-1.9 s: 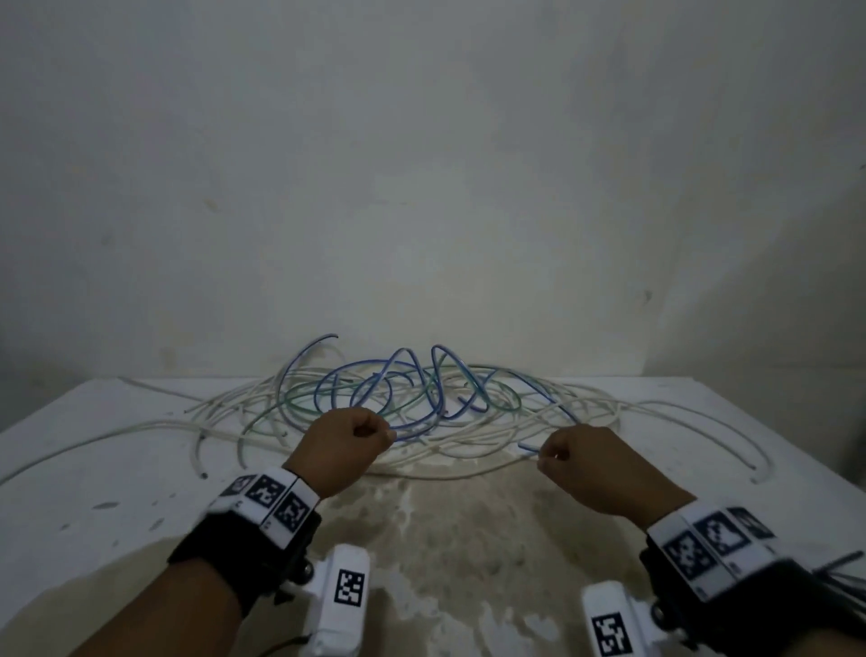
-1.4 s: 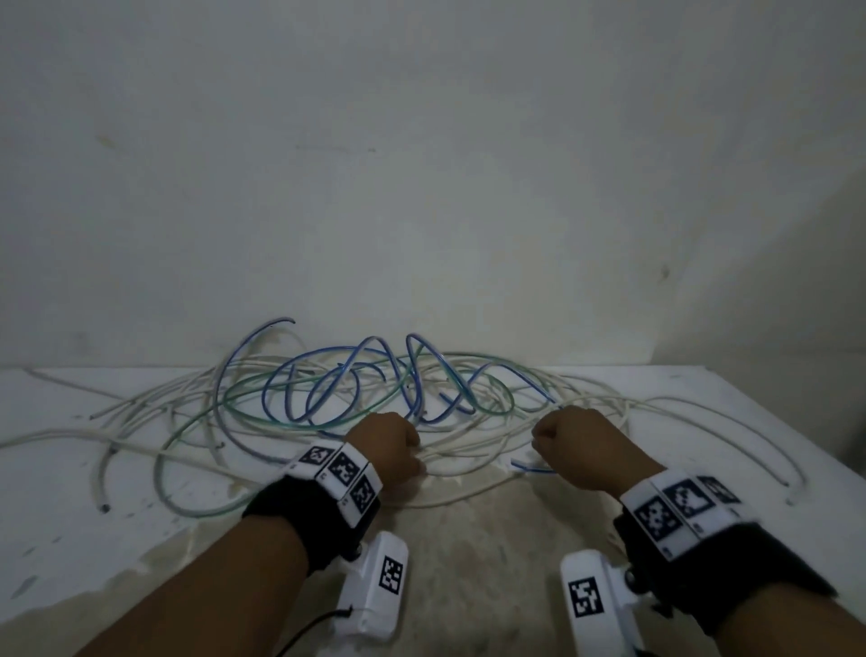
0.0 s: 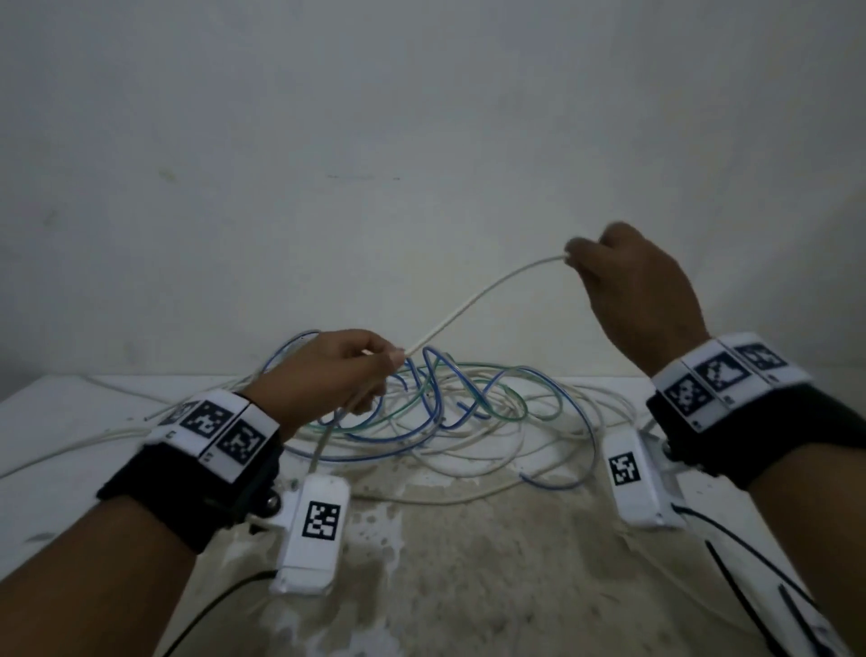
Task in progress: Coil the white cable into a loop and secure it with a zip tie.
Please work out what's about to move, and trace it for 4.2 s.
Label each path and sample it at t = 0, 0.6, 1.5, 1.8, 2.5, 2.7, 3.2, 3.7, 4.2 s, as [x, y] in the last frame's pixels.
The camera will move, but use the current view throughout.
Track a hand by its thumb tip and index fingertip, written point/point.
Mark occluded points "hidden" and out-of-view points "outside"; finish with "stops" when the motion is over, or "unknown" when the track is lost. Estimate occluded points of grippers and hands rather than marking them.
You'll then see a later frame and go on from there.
white cable: [480, 294] [364, 210] [253, 285] [240, 388] [251, 391] [245, 378] [51, 241] [39, 300] [86, 261]
left hand: [399, 353]/[396, 370] [211, 215]/[230, 230] [207, 335]/[248, 327] [219, 354]/[257, 348] [248, 351]/[298, 353] [224, 320]/[258, 321] outside outside [74, 287]/[90, 335]
right hand: [577, 259]/[577, 257] [473, 318]/[473, 341] [342, 394]/[338, 405] [325, 405]/[323, 424] [257, 420]/[283, 500] [276, 431]/[306, 463] [319, 526]/[326, 606] [376, 420]/[445, 452] [188, 212]/[172, 240]

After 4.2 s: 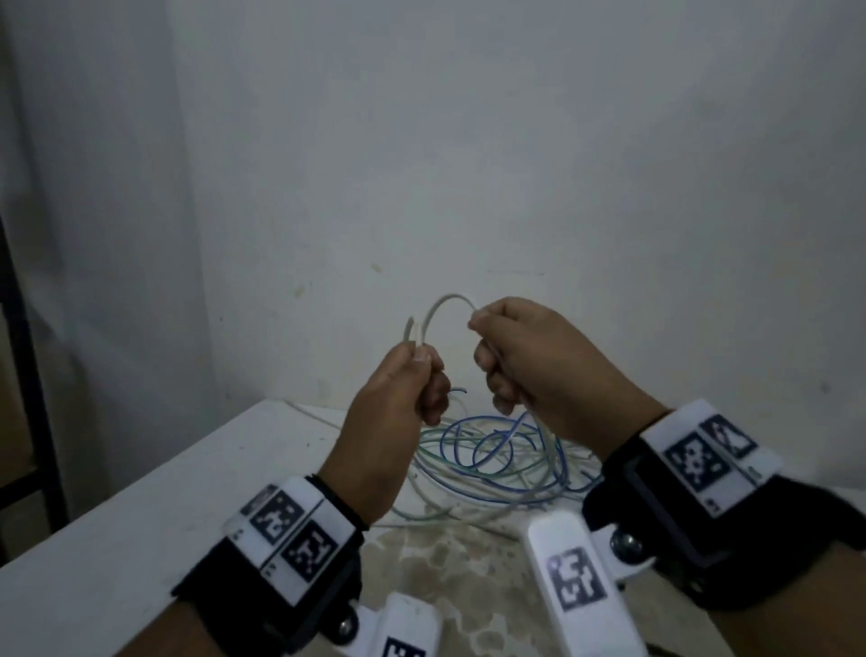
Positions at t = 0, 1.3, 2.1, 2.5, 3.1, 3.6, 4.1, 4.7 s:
white cable: [433, 339] [451, 399] [504, 381] [553, 375] [597, 393] [632, 397] [594, 418] [541, 458]
left hand: [421, 351]/[437, 376] [420, 354]/[438, 365] [497, 387]/[495, 371] [541, 450]/[535, 456] [560, 470]/[551, 504] [496, 409]/[496, 434] [454, 406]/[461, 398] [485, 377]/[511, 393]
right hand: [475, 315]/[469, 330] [486, 394]/[477, 414] [504, 368]/[474, 393] [584, 338]/[570, 353] [639, 351]/[633, 360] [689, 351]/[682, 370] [629, 390]/[616, 405] [553, 417]/[551, 435]

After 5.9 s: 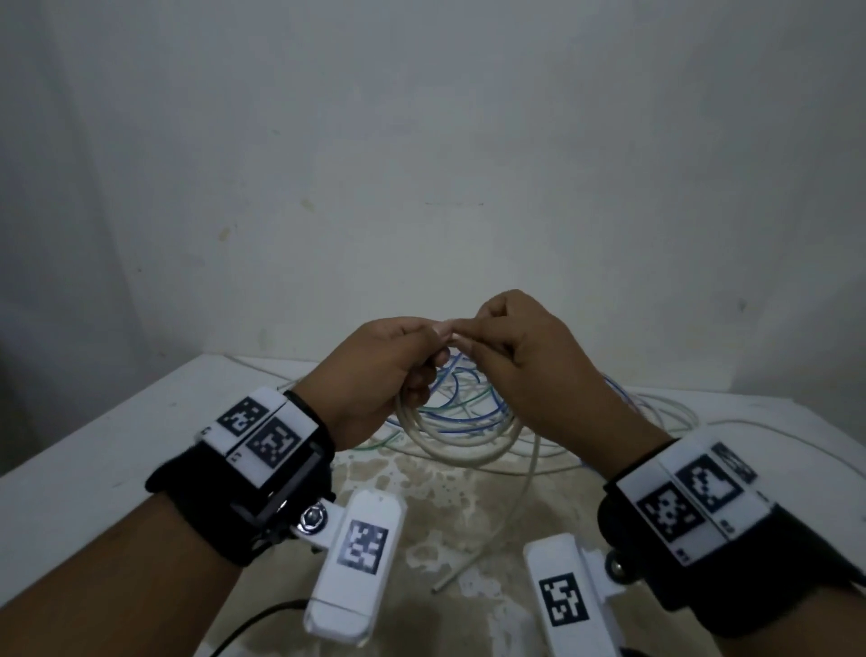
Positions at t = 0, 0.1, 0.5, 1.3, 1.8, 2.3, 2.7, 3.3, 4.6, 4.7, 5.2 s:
white cable: [457, 404] [459, 405] [458, 371] [374, 311] [383, 328] [421, 368] [415, 371] [454, 451] [644, 545] [650, 539] [641, 546]
left hand: [445, 327]/[459, 349] [448, 327]/[452, 353] [423, 307]/[435, 328] [317, 254]/[342, 280] [338, 286]/[361, 292] [395, 318]/[423, 330] [402, 319]/[429, 337] [439, 348]/[444, 391] [631, 450]/[625, 485] [627, 454]/[621, 487] [607, 475]/[614, 501]
right hand: [454, 333]/[441, 319] [460, 330]/[466, 324] [483, 320]/[480, 350] [512, 368]/[505, 348] [460, 426]/[429, 393] [428, 403]/[418, 410] [432, 414]/[439, 443] [447, 379]/[442, 384] [658, 452]/[631, 443] [707, 443]/[681, 442] [803, 601]/[809, 591]

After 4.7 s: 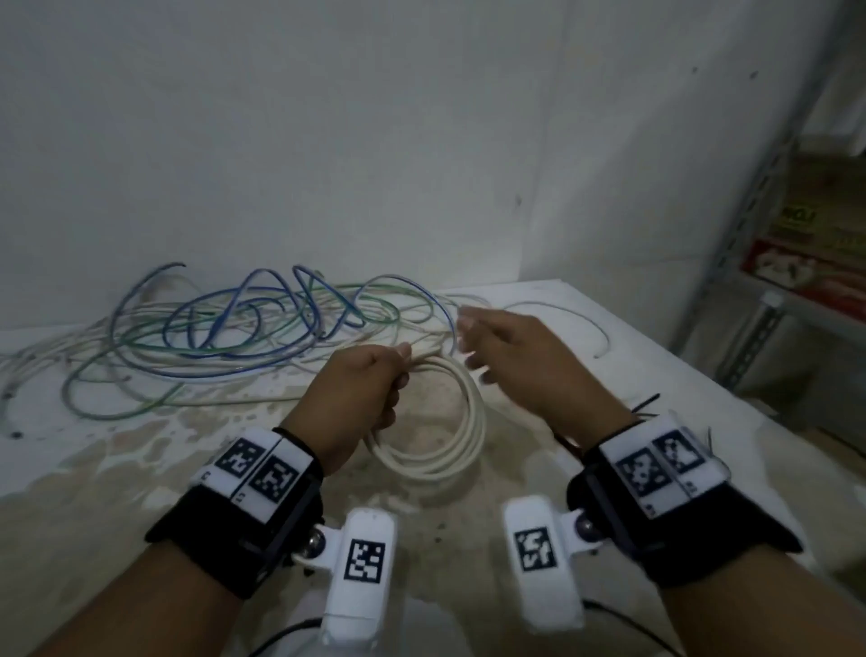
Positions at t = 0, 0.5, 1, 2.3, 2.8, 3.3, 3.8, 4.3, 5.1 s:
white cable: [426, 416] [428, 425] [417, 434] [310, 415] [299, 417] [300, 433] [305, 438] stops
white zip tie: hidden hidden [510, 396] [296, 390] [265, 379] [282, 368] [286, 367] [292, 364] [295, 371]
left hand: [402, 345]/[398, 377] [395, 370]/[400, 392] [381, 383]/[384, 405] [277, 381]/[282, 394] [271, 381]/[273, 388] [280, 378]/[296, 366] [282, 376]/[289, 358] [285, 377]/[296, 361] [288, 382]/[305, 370]
right hand: [462, 317]/[446, 322] [548, 427]/[554, 418] [532, 400]/[548, 404] [319, 402]/[298, 401] [294, 388]/[286, 380] [284, 374]/[272, 372] [298, 362]/[298, 341] [302, 357]/[293, 347] [295, 363]/[287, 358]

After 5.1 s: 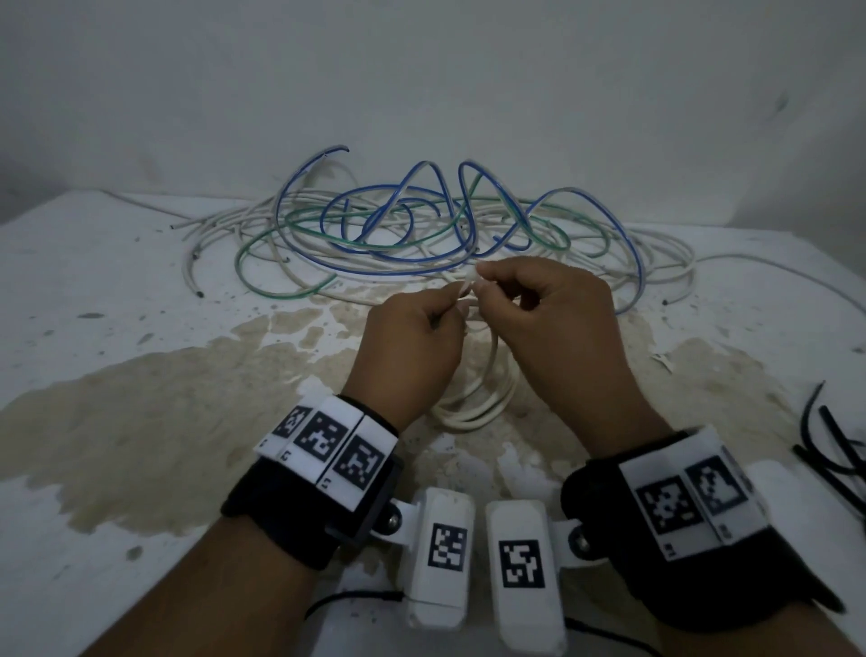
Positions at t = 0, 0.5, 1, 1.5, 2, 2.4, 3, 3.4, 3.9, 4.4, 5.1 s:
white cable: [474, 371] [478, 371] [490, 378] [482, 383] [486, 381] [484, 379] [482, 375] [485, 380] [489, 384] [484, 325] [259, 300]
white zip tie: [472, 284] [479, 290] [488, 299] [486, 314] [486, 310] [490, 284] [492, 283] [483, 288] [487, 300] [482, 237] [244, 199]
left hand: [460, 297]/[477, 286] [476, 296]/[494, 307] [484, 310]/[497, 339] [478, 301]/[493, 319] [472, 297]/[492, 303] [485, 290]/[490, 290] [469, 306]/[468, 308] [478, 298]/[481, 296] [471, 307]/[472, 313] [442, 297]/[449, 304] [188, 314]/[228, 304]
right hand: [479, 275]/[469, 267] [476, 281]/[469, 283] [487, 297]/[489, 299] [488, 283]/[494, 305] [494, 289]/[487, 312] [495, 282]/[480, 287] [507, 266]/[497, 283] [497, 279]/[483, 279] [508, 276]/[498, 254] [534, 257]/[517, 252] [337, 255]/[323, 266]

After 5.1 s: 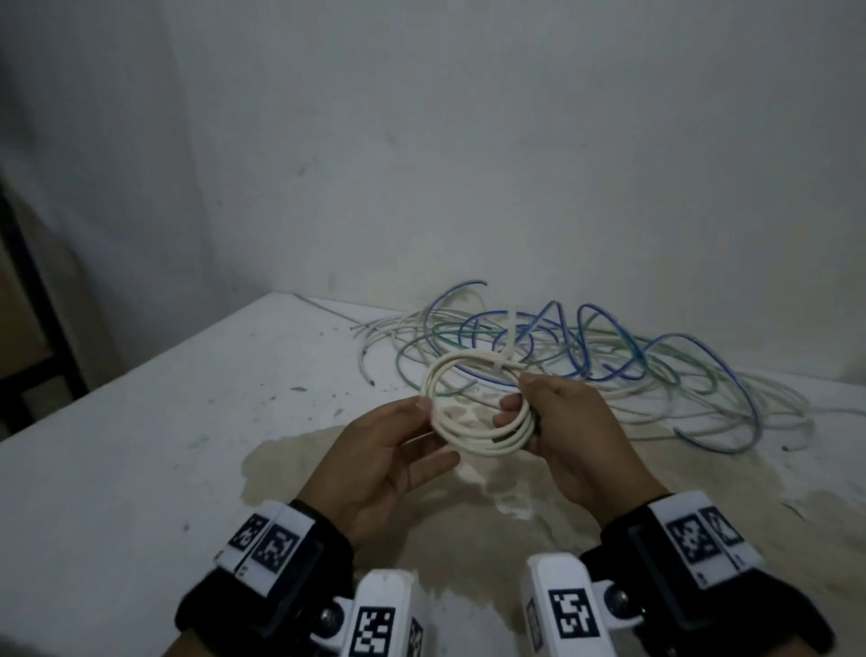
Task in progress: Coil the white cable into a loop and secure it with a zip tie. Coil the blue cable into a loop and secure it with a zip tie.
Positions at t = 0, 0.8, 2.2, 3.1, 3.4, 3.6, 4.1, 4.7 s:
white cable: [479, 402] [341, 398] [295, 324] [308, 320] stops
white zip tie: [507, 343] [300, 349] [269, 304] [288, 306] stops
blue cable: [555, 345] [555, 345] [555, 345] [553, 355] [562, 336] [570, 321] [563, 324] [570, 330]
left hand: [431, 405]/[451, 401] [302, 365]/[308, 367] [294, 321]/[243, 306] [540, 334]/[537, 343] [533, 254]/[538, 268] [549, 213]/[551, 230] [553, 230]/[564, 247] [492, 217]/[503, 230]
right hand: [522, 376]/[504, 380] [345, 334]/[347, 342] [400, 339]/[390, 345] [616, 419]/[608, 423] [613, 409]/[605, 416] [631, 333]/[625, 351] [592, 287]/[600, 285] [663, 267]/[666, 273]

